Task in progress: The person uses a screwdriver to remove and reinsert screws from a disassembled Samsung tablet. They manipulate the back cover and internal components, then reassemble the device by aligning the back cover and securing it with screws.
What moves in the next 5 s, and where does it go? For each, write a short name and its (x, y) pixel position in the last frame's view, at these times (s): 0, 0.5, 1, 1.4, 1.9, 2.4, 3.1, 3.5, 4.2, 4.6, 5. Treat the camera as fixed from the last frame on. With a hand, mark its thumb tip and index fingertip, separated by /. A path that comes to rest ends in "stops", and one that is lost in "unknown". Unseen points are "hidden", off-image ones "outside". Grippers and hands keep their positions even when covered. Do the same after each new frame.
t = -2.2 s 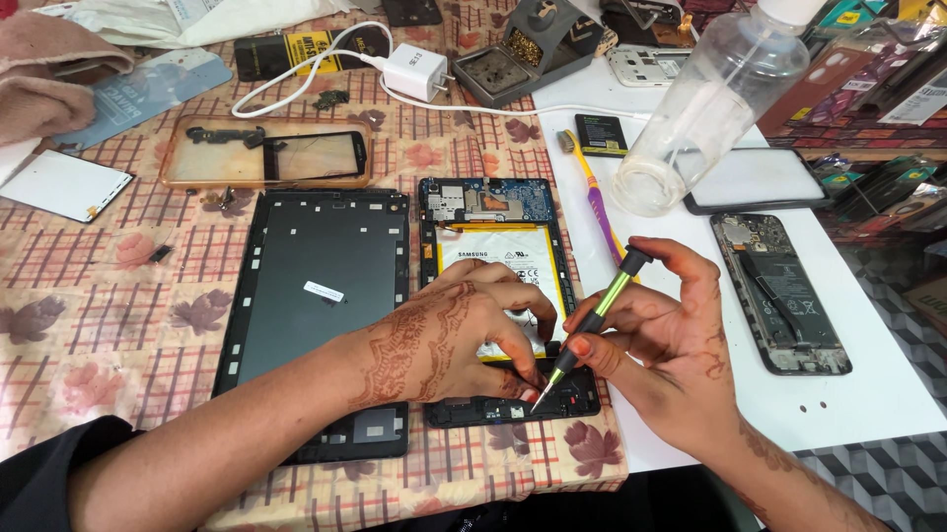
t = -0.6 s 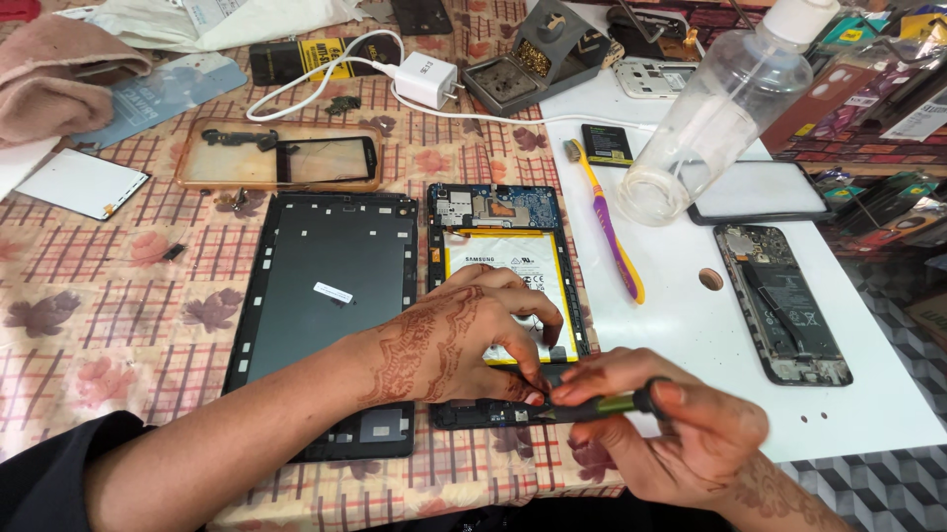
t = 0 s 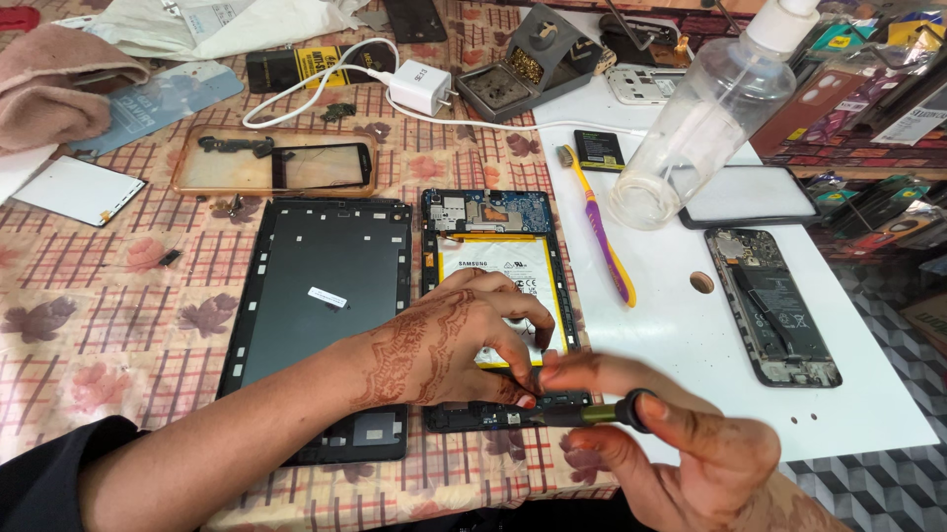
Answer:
green and black screwdriver: (592, 415) (576, 404) (590, 409) (592, 406) (596, 413) (594, 398) (594, 395) (596, 389) (596, 378) (603, 372) (644, 302)
left hand: (510, 409)/(519, 396) (503, 405)/(515, 391) (502, 428)/(518, 400) (485, 439)/(518, 399) (470, 431)/(520, 402) (474, 435)/(521, 401) (474, 431)/(500, 393) (474, 430)/(495, 392) (476, 432)/(495, 392) (476, 437)/(497, 394) (465, 346)/(477, 320)
right hand: (595, 447)/(617, 386) (564, 415)/(609, 365) (565, 430)/(638, 383) (555, 433)/(597, 397) (562, 446)/(651, 392) (559, 437)/(666, 367) (588, 409)/(658, 365) (597, 426)/(661, 361) (598, 401)/(661, 350) (579, 422)/(644, 336) (644, 313)/(703, 257)

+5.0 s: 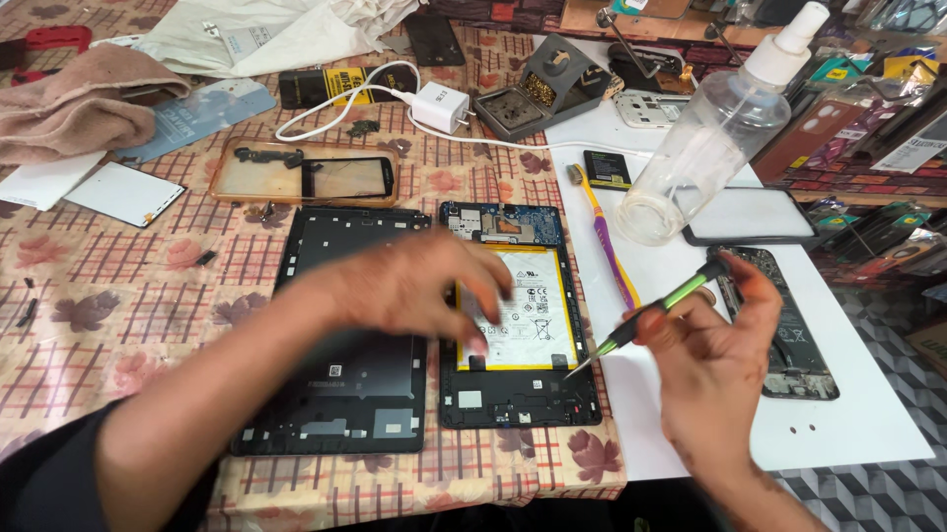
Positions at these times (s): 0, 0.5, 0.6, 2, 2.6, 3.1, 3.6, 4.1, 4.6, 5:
green and black screwdriver: (648, 316) (606, 300) (610, 283) (480, 215) (475, 217) (476, 218) (470, 224) (437, 249) stops
left hand: (474, 353)/(486, 329) (330, 267)/(322, 222) (337, 272)/(325, 225) (335, 200)/(318, 170) (361, 211)/(359, 188) (370, 210)/(370, 198) (372, 210)/(372, 197) (369, 208)/(372, 198) (373, 206)/(373, 198) (329, 259)/(265, 250)
right hand: (648, 327)/(706, 274) (628, 307)/(648, 268) (617, 298)/(663, 244) (472, 225)/(534, 179) (465, 230)/(529, 181) (470, 227)/(544, 190) (465, 234)/(531, 187) (419, 275)/(491, 197) (424, 274)/(488, 206) (423, 270)/(485, 203)

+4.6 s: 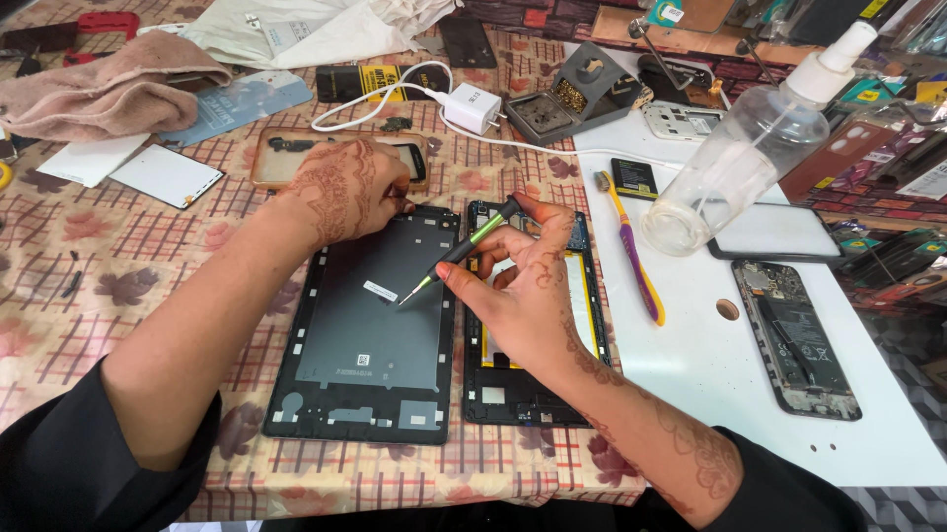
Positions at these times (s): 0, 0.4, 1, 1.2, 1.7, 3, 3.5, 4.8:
green and black screwdriver: (460, 251) (461, 250) (510, 205) (515, 201) (531, 190) (541, 187) (543, 187) (575, 170)
black tablet back cover: (371, 316) (371, 314) (367, 308) (367, 294) (389, 293) (349, 99) (287, 89) (373, 308)
left hand: (395, 203)/(395, 195) (350, 253)/(288, 240) (317, 222)/(292, 218) (337, 182)/(317, 190) (370, 178)/(338, 176) outside/(220, 5) outside (321, 155)/(339, 155)
right hand: (444, 272)/(512, 208) (443, 268)/(508, 206) (490, 224)/(574, 171) (498, 216)/(580, 168) (514, 207)/(598, 157) (522, 204)/(604, 155) (529, 204)/(606, 157) (563, 178)/(633, 148)

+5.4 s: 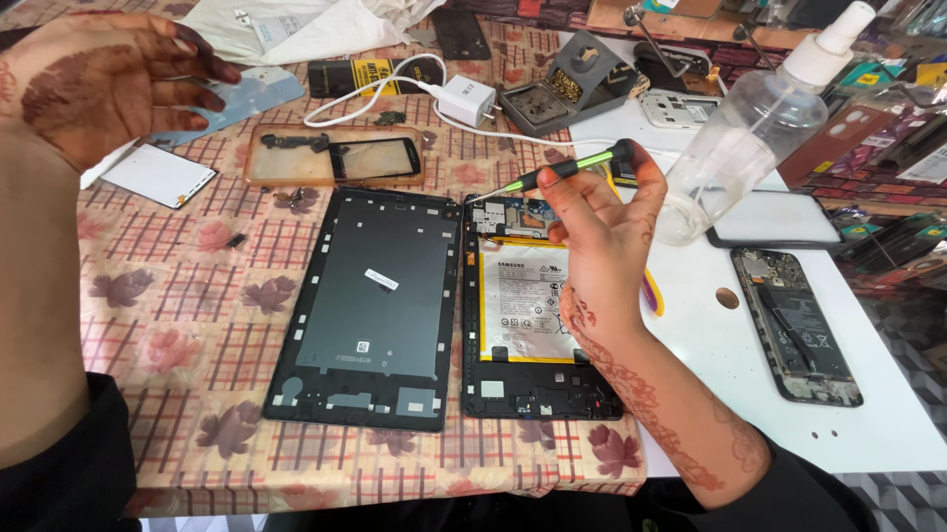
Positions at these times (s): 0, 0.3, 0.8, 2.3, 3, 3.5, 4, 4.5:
green and black screwdriver: (555, 173) (577, 164) (665, 197) (680, 219) (689, 217) (704, 213) (709, 211) (719, 210)
opened Samsung tablet with exposed battery: (531, 301) (531, 301) (531, 301) (525, 306) (512, 225) (528, 139) (484, 74) (462, 131)
left hand: (174, 32)/(194, 47) outside (164, 11)/(177, 10) (472, 296)/(459, 190) (446, 164)/(446, 63) (463, 122)/outside outside (364, 26)/outside
right hand: (548, 179)/(618, 145) (568, 172)/(633, 140) (649, 209)/(730, 163) (681, 230)/(745, 194) (695, 225)/(754, 192) (706, 221)/(765, 191) (714, 219)/(773, 188) (728, 218)/(791, 187)

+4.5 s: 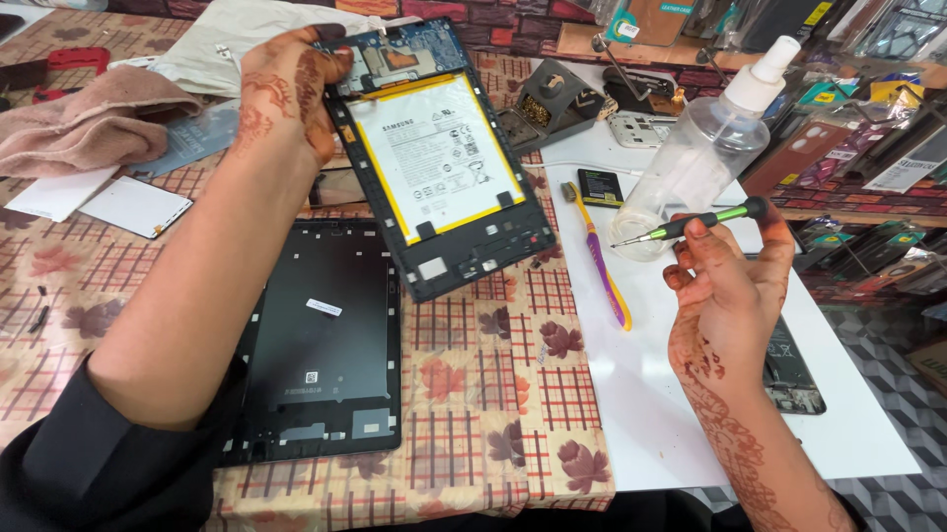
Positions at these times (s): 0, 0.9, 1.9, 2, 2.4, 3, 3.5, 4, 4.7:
green and black screwdriver: (690, 225) (700, 224) (685, 226) (679, 228) (612, 278) (588, 306) stops
opened Samsung tablet with exposed battery: (436, 155) (552, 308) (504, 265) (500, 269) (498, 285) stops
left hand: (343, 57)/(334, 28) (494, 197)/(501, 195) (443, 165)/(451, 151) (445, 163)/(455, 149) (449, 183)/(454, 169) (455, 196)/(458, 176) stops
right hand: (697, 233)/(755, 201) (710, 231)/(766, 204) (693, 233)/(741, 197) (689, 235)/(737, 200) (623, 290)/(650, 206) (586, 329)/(611, 236) stops

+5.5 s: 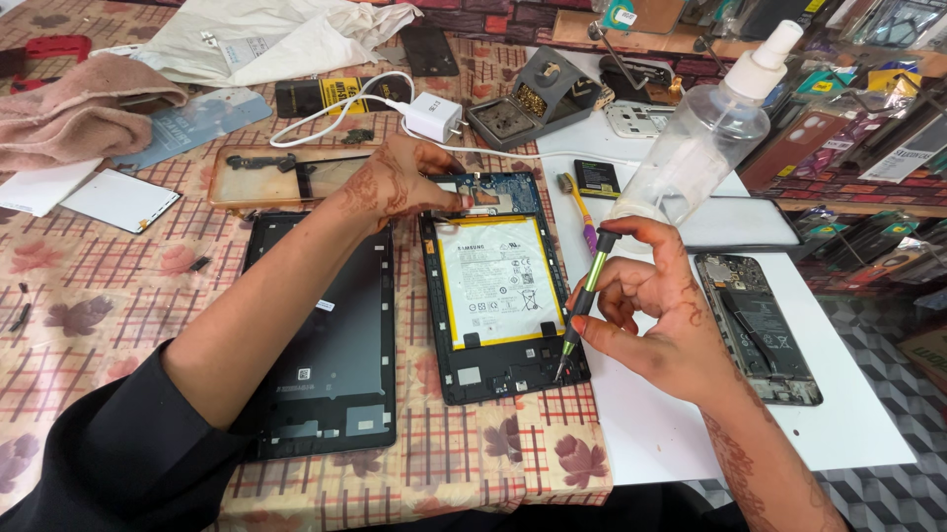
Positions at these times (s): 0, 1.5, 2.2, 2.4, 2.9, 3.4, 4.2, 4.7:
green and black screwdriver: (583, 304) (631, 364) (626, 362) (625, 362) (624, 361) (671, 373) (671, 386) (633, 411)
opened Samsung tablet with exposed battery: (499, 282) (506, 319) stops
left hand: (467, 207)/(462, 176) (477, 347)/(529, 244) (482, 348)/(533, 245) (482, 349)/(531, 244) (543, 439)/(618, 319) (545, 431)/(612, 312) (538, 405)/(612, 311) (539, 410)/(609, 314)
right hand: (579, 330)/(607, 234) (619, 378)/(691, 300) (615, 378)/(687, 298) (615, 380)/(687, 299) (612, 382)/(685, 301) (657, 388)/(769, 331) (640, 405)/(764, 355) (609, 438)/(712, 373)

